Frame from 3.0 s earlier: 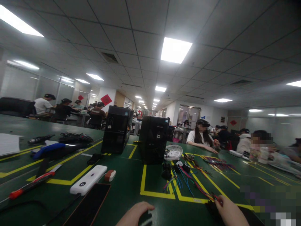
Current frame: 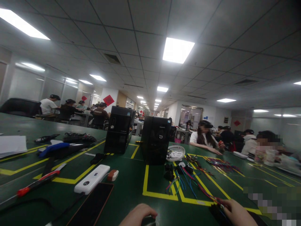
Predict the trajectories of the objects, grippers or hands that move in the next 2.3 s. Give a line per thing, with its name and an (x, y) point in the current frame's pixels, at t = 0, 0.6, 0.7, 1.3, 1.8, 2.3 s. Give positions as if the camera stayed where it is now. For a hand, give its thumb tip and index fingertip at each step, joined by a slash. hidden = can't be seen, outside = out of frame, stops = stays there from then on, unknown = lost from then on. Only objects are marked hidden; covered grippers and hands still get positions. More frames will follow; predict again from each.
black cable bundle: (219, 215) (219, 214) (219, 214) (218, 215) (208, 212) (204, 212)
right hand: (224, 205)/(217, 202) (226, 207)/(217, 206) (225, 207)/(216, 206) (226, 208)/(214, 205) (214, 206)/(204, 199) (215, 211)/(204, 201)

